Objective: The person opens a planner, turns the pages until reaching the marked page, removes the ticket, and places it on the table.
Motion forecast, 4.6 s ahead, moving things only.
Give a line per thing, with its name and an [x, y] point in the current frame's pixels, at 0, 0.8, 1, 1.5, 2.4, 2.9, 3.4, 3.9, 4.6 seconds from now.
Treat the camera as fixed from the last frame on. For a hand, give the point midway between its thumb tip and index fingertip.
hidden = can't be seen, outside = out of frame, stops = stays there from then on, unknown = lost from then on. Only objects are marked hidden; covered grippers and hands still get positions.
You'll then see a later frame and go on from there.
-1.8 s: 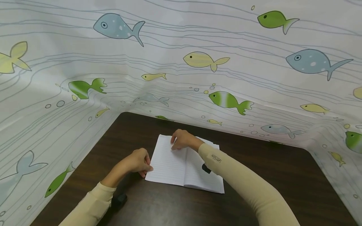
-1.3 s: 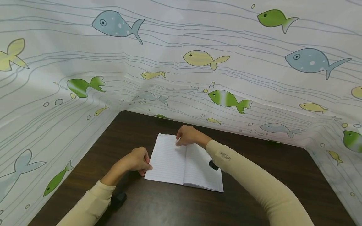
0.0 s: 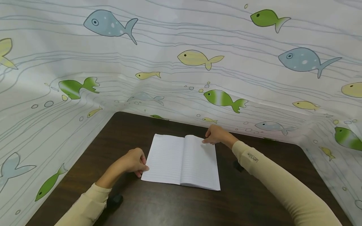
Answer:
right hand: [202, 141] [204, 149] [203, 149] [208, 149] [210, 142] [207, 138] [202, 136] [197, 135] [194, 135]

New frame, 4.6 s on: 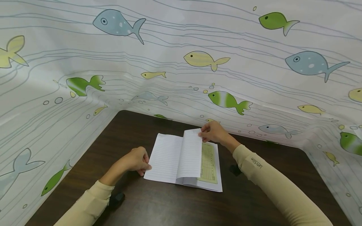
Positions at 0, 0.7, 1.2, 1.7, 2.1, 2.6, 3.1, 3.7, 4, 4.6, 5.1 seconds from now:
right hand: [197, 135] [189, 135] [183, 134] [175, 132] [170, 133] [163, 134] [161, 135] [159, 137] [159, 141] [164, 142] [173, 139]

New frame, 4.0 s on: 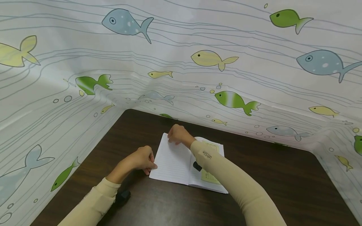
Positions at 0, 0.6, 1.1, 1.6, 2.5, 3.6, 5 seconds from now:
pale yellow paper ticket: [209, 176] [209, 176] [209, 176] [209, 176] [209, 176] [216, 165] [223, 163]
right hand: [165, 140] [170, 141] [179, 139] [188, 138] [204, 141] [211, 149] [221, 145]

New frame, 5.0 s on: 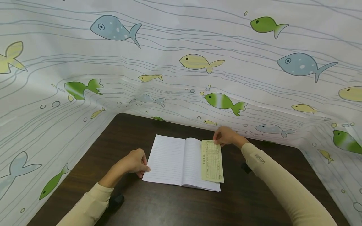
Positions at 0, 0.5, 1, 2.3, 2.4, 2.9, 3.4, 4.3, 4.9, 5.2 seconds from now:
pale yellow paper ticket: [212, 161] [221, 164] [231, 171] stops
left hand: [143, 170] [143, 170] [143, 170] [143, 170] [143, 171] [143, 171] [143, 171] [143, 171] [145, 166] [153, 160]
right hand: [212, 144] [221, 147] [230, 155] [233, 157] [233, 157] [220, 150] [203, 157] [210, 165] stops

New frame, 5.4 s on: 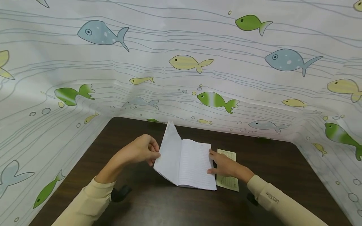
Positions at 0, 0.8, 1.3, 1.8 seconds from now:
light blue lined notebook: [183, 161] [197, 163] [198, 163] hidden
left hand: [155, 156] [197, 158] [209, 169] unknown

